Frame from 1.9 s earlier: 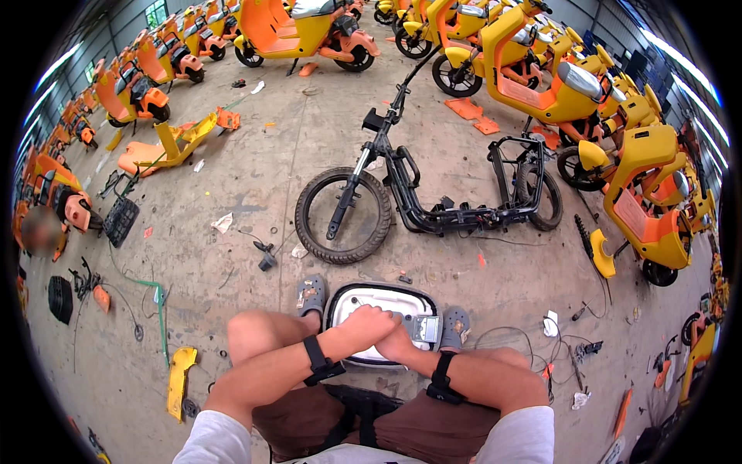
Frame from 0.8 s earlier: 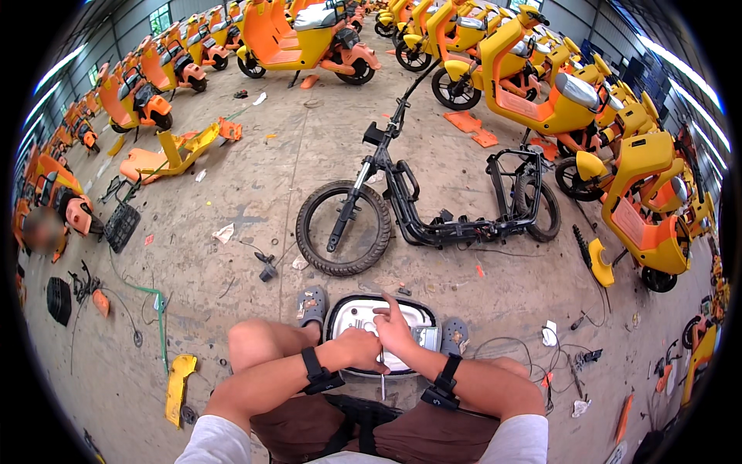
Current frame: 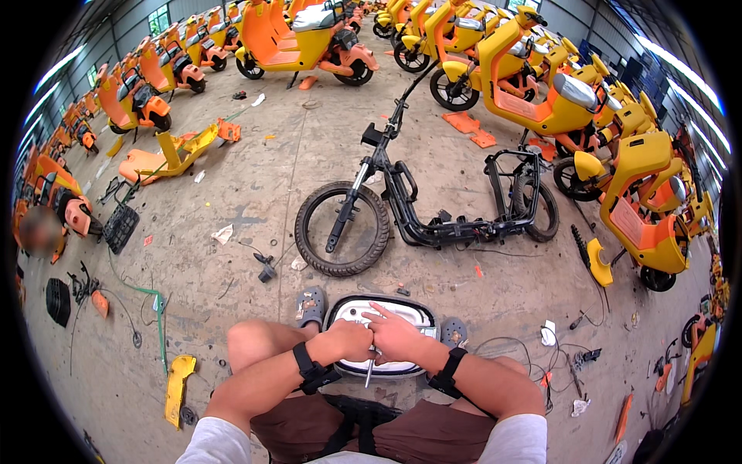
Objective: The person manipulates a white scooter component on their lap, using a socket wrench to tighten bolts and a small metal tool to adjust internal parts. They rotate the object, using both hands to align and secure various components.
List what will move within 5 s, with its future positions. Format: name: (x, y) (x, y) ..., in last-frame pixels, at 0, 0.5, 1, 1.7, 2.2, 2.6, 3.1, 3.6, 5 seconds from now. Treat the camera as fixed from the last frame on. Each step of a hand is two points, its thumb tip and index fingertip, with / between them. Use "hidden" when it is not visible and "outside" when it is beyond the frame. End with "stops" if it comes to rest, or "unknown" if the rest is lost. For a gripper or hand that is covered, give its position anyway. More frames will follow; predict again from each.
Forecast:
metal T-handle socket wrench: (373, 346) (378, 350) (374, 348) hidden hidden hidden (428, 308) (443, 307) (437, 311)
left hand: (377, 360)/(361, 348) (376, 365)/(366, 329) (370, 362)/(368, 333) (367, 360)/(371, 340) (364, 350)/(374, 335) (367, 348)/(375, 333) (390, 316)/(398, 289) (399, 317)/(402, 301) (394, 324)/(396, 312)
right hand: (381, 351)/(378, 341) (375, 351)/(377, 348) (370, 355)/(375, 351) (372, 359)/(373, 352) (372, 357)/(372, 353) (374, 354)/(374, 352) (425, 304)/(435, 310) (440, 302)/(447, 310) (438, 304)/(444, 313)

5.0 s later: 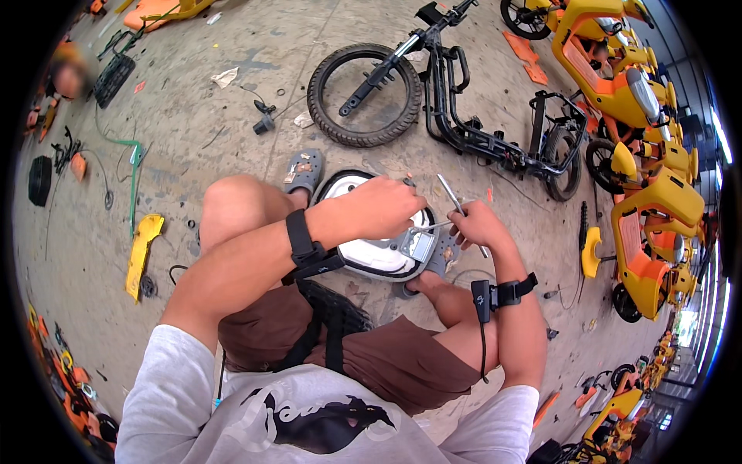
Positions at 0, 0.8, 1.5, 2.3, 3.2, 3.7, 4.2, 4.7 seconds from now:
metal T-handle socket wrench: (450, 222) (449, 222) (454, 218) (443, 227) (442, 239) stops
left hand: (406, 222)/(412, 209) (405, 226)/(414, 208) (428, 267)/(446, 248) (416, 237)/(424, 215) (431, 222)/(441, 206) (418, 240)/(434, 229) (422, 231)/(434, 225) (413, 245)/(427, 243)
right hand: (454, 215)/(456, 227) (449, 213)/(457, 221) (456, 209)/(460, 185) (443, 227)/(450, 211) (443, 237)/(452, 242) (451, 234)/(454, 225) (455, 244)/(463, 237) (458, 231)/(461, 231)

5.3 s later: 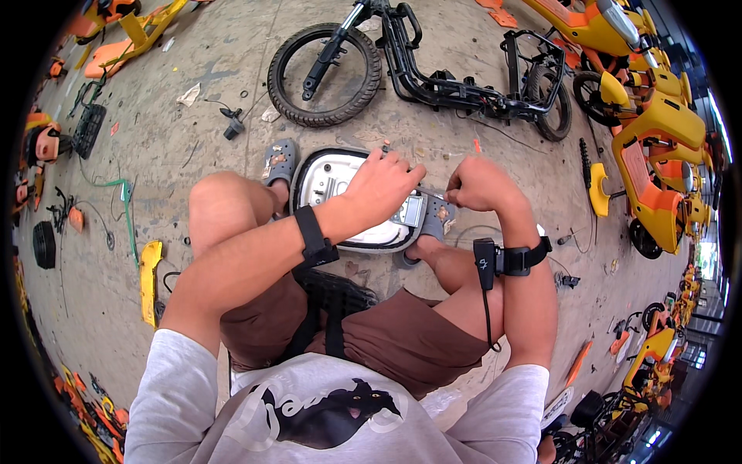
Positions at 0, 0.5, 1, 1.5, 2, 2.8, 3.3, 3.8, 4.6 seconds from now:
metal T-handle socket wrench: (434, 195) (416, 178) (430, 190) (422, 193) (425, 181) (403, 174) (400, 174) (409, 173) (404, 169)
left hand: (395, 190)/(407, 178) (419, 203)/(415, 185) (400, 197)/(412, 189) (421, 216)/(406, 199) (409, 208)/(407, 192) (399, 186)/(409, 157) (398, 170)/(420, 157) (408, 194)/(412, 158) (390, 168)/(417, 153)
right hand: (453, 197)/(455, 193) (441, 176)/(432, 170) (445, 193)/(448, 189) (430, 194)/(435, 201) (423, 192)/(425, 175) (401, 170)/(399, 182) (412, 182)/(423, 167) (407, 179)/(406, 183) (407, 174)/(423, 152)

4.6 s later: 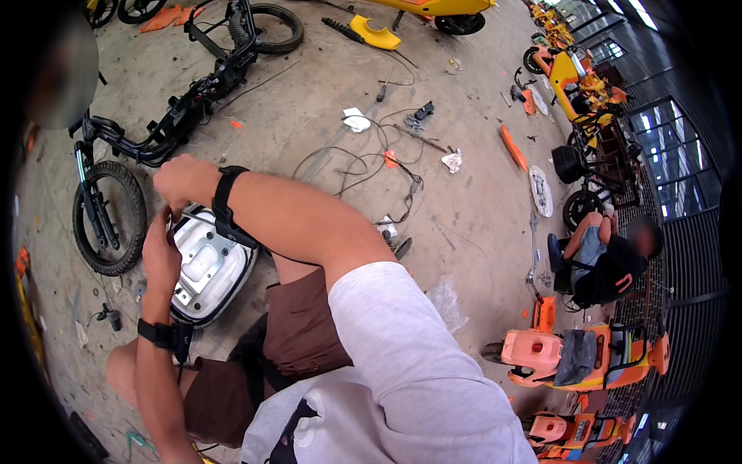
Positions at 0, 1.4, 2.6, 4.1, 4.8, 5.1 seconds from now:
left hand: (167, 235)/(167, 205) (172, 246)/(157, 217) (217, 237)/(195, 235) (183, 242)/(176, 230) (173, 241)/(156, 212) (177, 243)/(160, 215)
right hand: (181, 223)/(177, 195) (175, 226)/(175, 224) (185, 222)/(198, 225) (187, 229)/(185, 218) stops

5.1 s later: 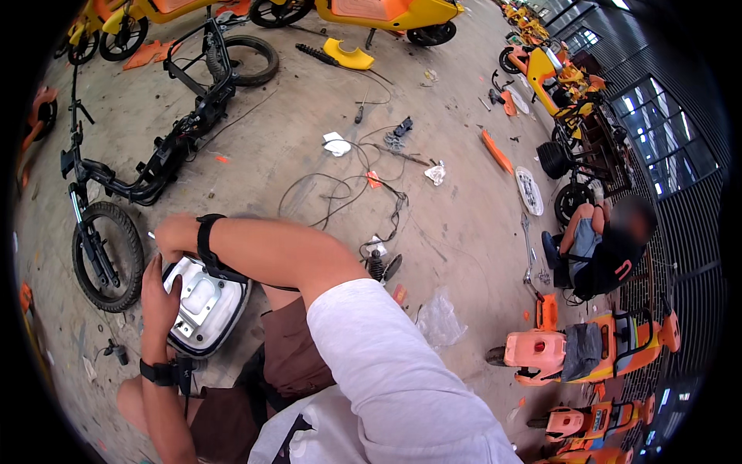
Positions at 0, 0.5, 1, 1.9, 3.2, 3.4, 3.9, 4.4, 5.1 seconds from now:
metal T-handle socket wrench: (169, 251) (169, 251) (176, 253) (172, 249) (179, 256) (183, 259) (180, 249) (192, 270) (180, 262)
left hand: (175, 279)/(156, 253) (180, 282)/(162, 254) (192, 265)/(160, 247) (197, 258)/(155, 241) (198, 277)/(182, 256) (202, 279)/(189, 263) (187, 281)/(178, 266) (191, 286)/(183, 279) (179, 280)/(165, 261)
right hand: (181, 253)/(180, 249) (173, 253)/(174, 245) (174, 264)/(180, 256) (172, 250)/(180, 249) (184, 247)/(161, 232) (190, 254)/(172, 237) (194, 255)/(183, 225) (206, 262)/(204, 250) (190, 267)/(202, 255)

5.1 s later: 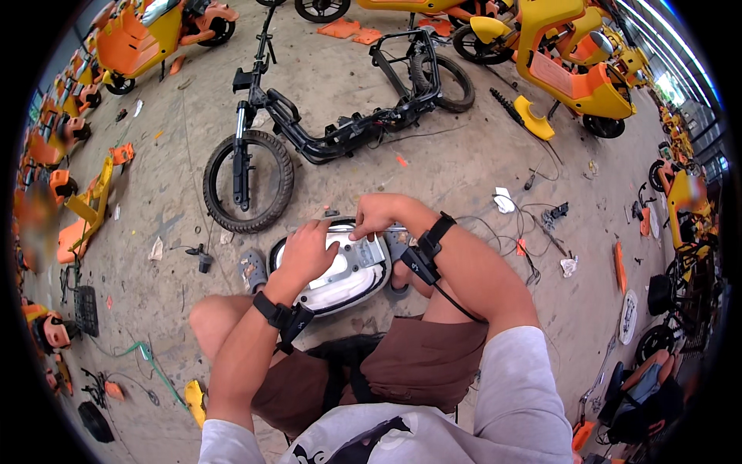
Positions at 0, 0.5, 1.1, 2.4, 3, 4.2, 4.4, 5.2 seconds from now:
metal T-handle socket wrench: (343, 231) (327, 221) (329, 205) (332, 213) (361, 232) (347, 228) (355, 216) (356, 223)
left hand: (335, 246)/(329, 222) (308, 223)/(286, 180) (222, 289)/(231, 289) (295, 184)/(312, 183) (332, 232)/(324, 208) (371, 255)/(352, 231) (340, 253)/(345, 217) (352, 257)/(341, 255)
right hand: (352, 241)/(364, 236) (343, 230)/(359, 230) (331, 214)/(346, 214) (338, 220)/(345, 210) (344, 226)/(353, 239) (349, 242)/(359, 242) (350, 235)/(362, 238) (363, 236)/(361, 235)

